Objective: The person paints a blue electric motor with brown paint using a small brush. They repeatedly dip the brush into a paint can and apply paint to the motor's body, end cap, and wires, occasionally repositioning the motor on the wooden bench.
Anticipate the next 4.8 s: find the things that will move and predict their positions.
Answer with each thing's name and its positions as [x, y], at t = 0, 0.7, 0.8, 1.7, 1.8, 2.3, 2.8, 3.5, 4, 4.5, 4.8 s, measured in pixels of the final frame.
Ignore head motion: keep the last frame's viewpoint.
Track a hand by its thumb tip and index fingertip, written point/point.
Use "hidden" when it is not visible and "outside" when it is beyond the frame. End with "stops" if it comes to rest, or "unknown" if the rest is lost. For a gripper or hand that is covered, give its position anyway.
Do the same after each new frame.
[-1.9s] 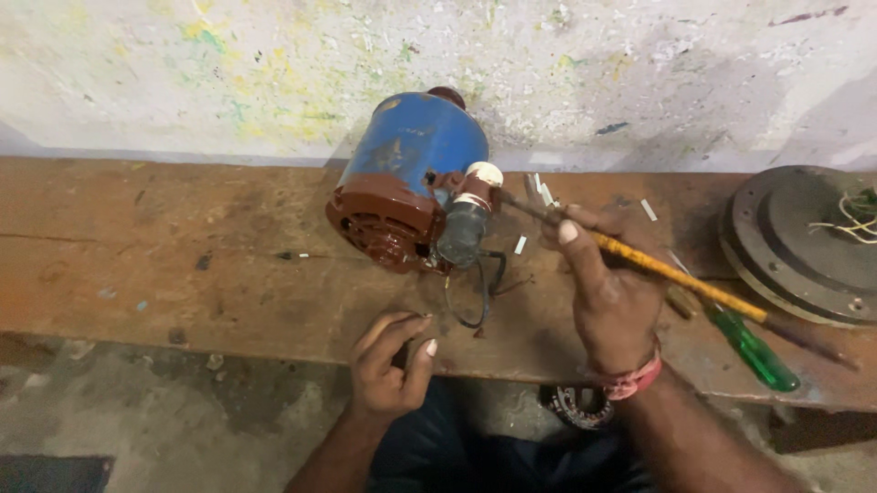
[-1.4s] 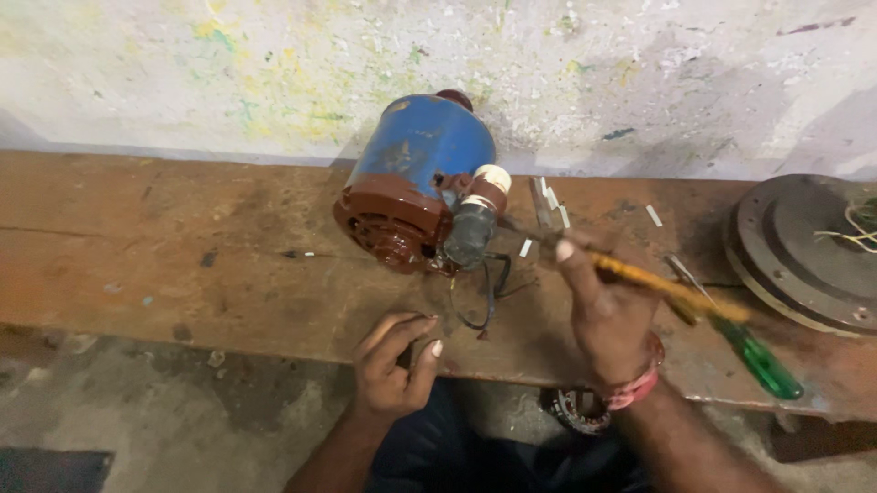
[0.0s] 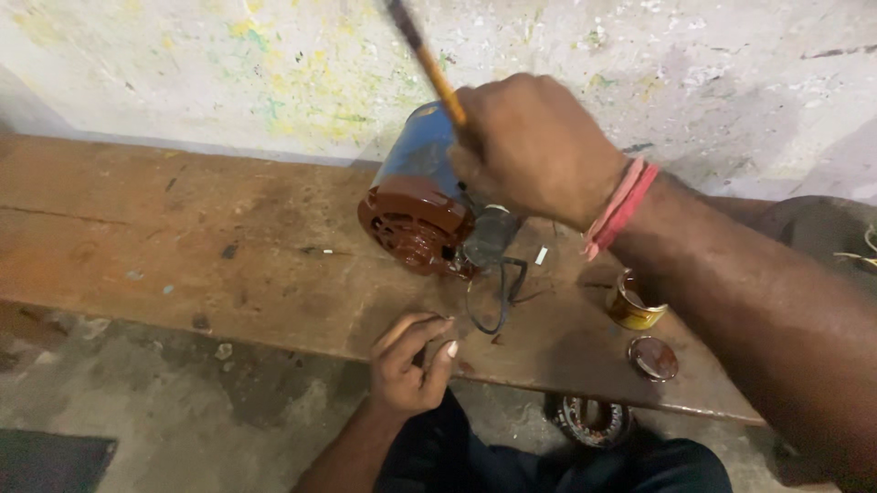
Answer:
small paintbrush with yellow handle: [445, 96] [524, 425] [481, 432] [371, 349] [378, 329] [384, 316] [376, 296] [400, 373] [405, 388] [407, 353] [421, 361]
left hand: [447, 343]/[443, 323] [461, 370]/[457, 332] [452, 375]/[451, 332] [425, 291]/[419, 275] [431, 284]/[426, 265] [442, 270]/[427, 252] [435, 269]/[421, 249] [435, 314]/[434, 300] [444, 319]/[432, 309] [451, 301]/[439, 287] [454, 300]/[443, 286]
right hand: [461, 153]/[485, 146] [471, 387]/[471, 358] [453, 414]/[453, 380] [537, 336]/[548, 321] [535, 335]/[544, 318] [536, 332]/[545, 317] [537, 330]/[545, 314] [539, 327]/[544, 315] [537, 325]/[542, 315] [537, 329]/[543, 321] [537, 328]/[547, 322]

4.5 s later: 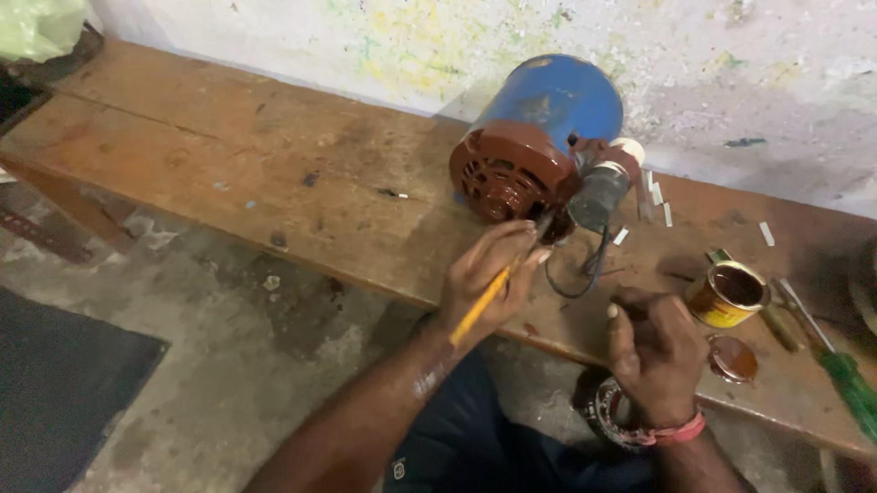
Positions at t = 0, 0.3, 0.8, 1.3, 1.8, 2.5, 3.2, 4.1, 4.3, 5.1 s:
small paintbrush with yellow handle: [484, 301] [496, 312] [488, 286] [480, 286] [503, 313] [489, 320] [649, 313] [766, 233] [746, 218] [680, 241]
left hand: [538, 257]/[530, 240] [541, 257]/[533, 240] [534, 249]/[521, 240] [528, 246]/[514, 237] [540, 267]/[529, 252] [509, 282]/[499, 276] [725, 317]/[727, 281] [772, 265]/[777, 239] [764, 256]/[753, 233] [731, 267]/[711, 253]
right hand: [615, 306]/[624, 299] [615, 305]/[627, 302] [618, 307]/[627, 299] [617, 309]/[626, 303] [615, 308]/[624, 305] [616, 312]/[625, 306] [591, 372]/[601, 354] [591, 363]/[600, 353] [589, 363]/[601, 356] [591, 369]/[599, 348]

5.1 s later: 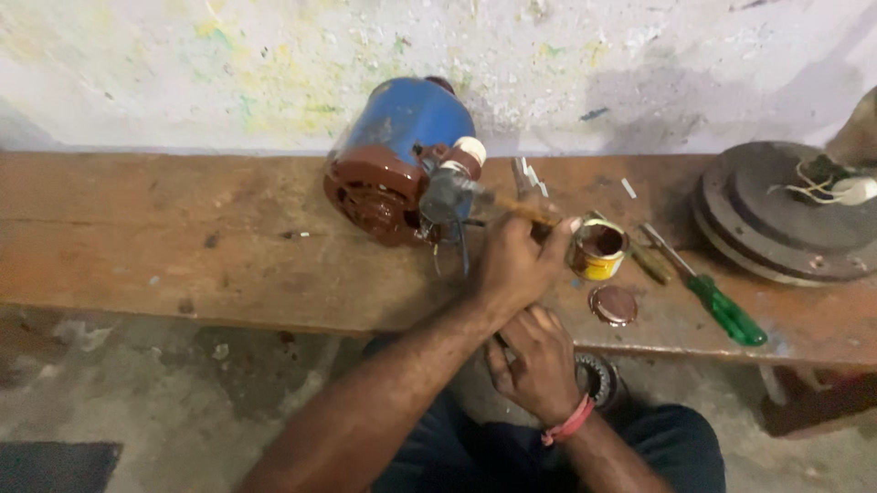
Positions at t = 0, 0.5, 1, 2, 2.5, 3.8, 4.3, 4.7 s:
small paintbrush with yellow handle: [528, 211] [549, 230] [510, 263] [391, 351] [396, 341] [361, 315] [382, 297] [387, 302]
left hand: [570, 223]/[555, 215] [573, 238]/[570, 221] [567, 243]/[547, 228] [417, 298]/[402, 281] [419, 287]/[408, 275] [398, 272]/[389, 269] [404, 281]/[403, 260] [412, 272]/[402, 258]

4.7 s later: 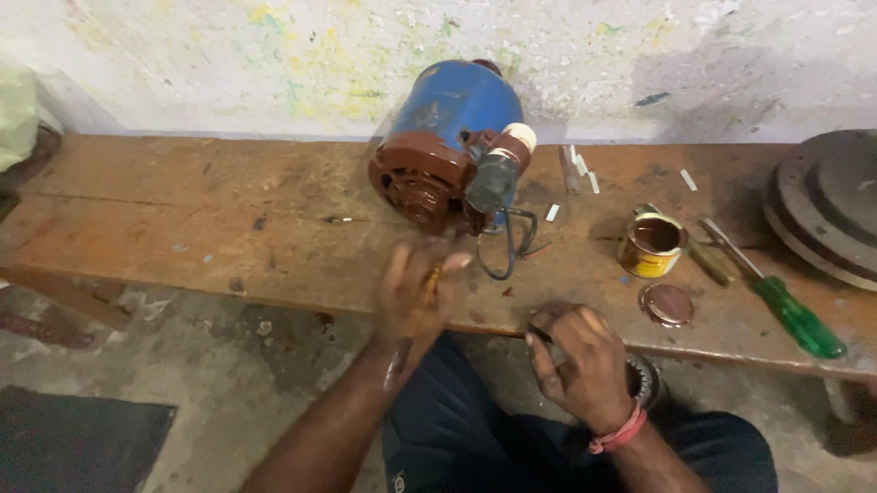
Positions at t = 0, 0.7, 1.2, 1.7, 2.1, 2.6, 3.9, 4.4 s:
small paintbrush with yellow handle: [428, 292] [401, 245] [396, 249] [406, 262] [403, 250] [424, 315] [435, 334] [329, 286]
left hand: [454, 263]/[444, 248] [452, 226]/[441, 226] [451, 231]/[441, 227] [455, 234]/[446, 226] [458, 239]/[445, 237] [459, 285]/[461, 273] [456, 291]/[461, 277] [379, 236]/[365, 231]

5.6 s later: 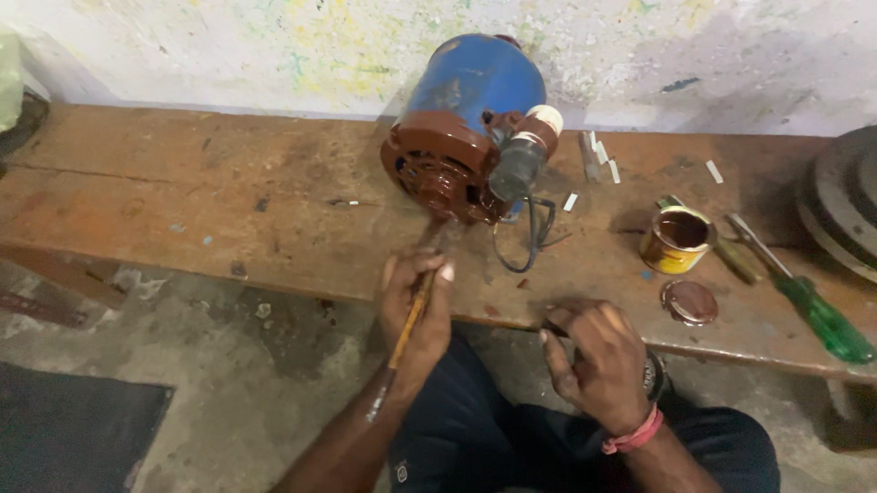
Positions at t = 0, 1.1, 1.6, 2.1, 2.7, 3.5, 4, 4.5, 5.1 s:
small paintbrush with yellow handle: [415, 312] [375, 303] [398, 319] [377, 307] [347, 299] [402, 310] [430, 310] [602, 408] outside
left hand: [446, 272]/[439, 261] [408, 265]/[405, 254] [437, 287]/[437, 275] [401, 257]/[400, 243] [378, 231]/[374, 216] [449, 260]/[453, 240] [455, 271]/[469, 245] [536, 392]/[569, 349] [396, 176]/[396, 148]
right hand: [546, 338]/[552, 315] [545, 337]/[550, 317] [546, 337]/[553, 318] [549, 335]/[554, 314] [548, 338]/[556, 318] [547, 339]/[552, 317] [551, 342]/[558, 322] [565, 418]/[598, 364] [827, 279]/[853, 266]

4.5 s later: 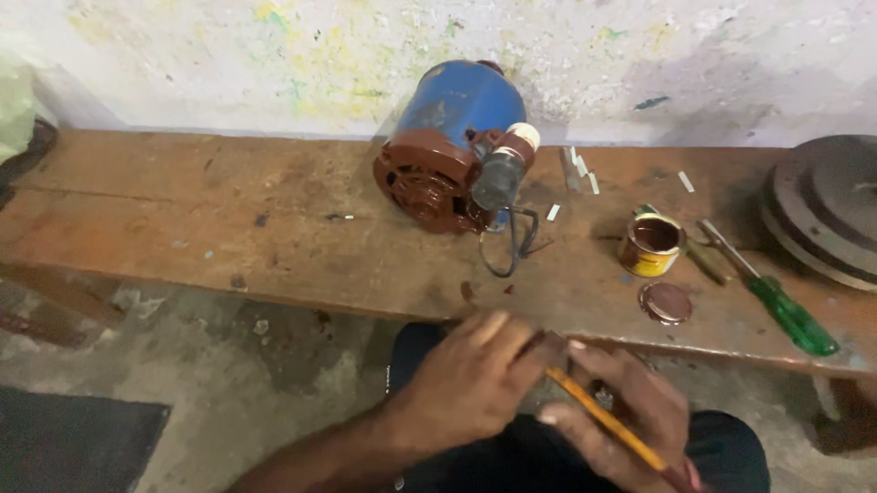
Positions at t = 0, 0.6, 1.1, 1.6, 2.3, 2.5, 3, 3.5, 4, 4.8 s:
small paintbrush with yellow handle: [582, 397] [857, 285] [788, 203] [831, 244] [828, 266] [825, 268] [831, 295] [748, 320] [541, 320] [548, 298]
left hand: [521, 385]/[551, 343] [385, 184]/[384, 159] [322, 248]/[316, 236] [337, 254]/[333, 246] [343, 253]/[340, 247] stops
right hand: [549, 408]/[577, 356] [779, 269]/[802, 257] [708, 217]/[728, 215] [763, 230]/[783, 242] [793, 251]/[798, 258] [818, 262]/[811, 277] [819, 277]/[807, 294] [785, 314]/[742, 317] [541, 301]/[510, 280] [549, 283]/[519, 266]

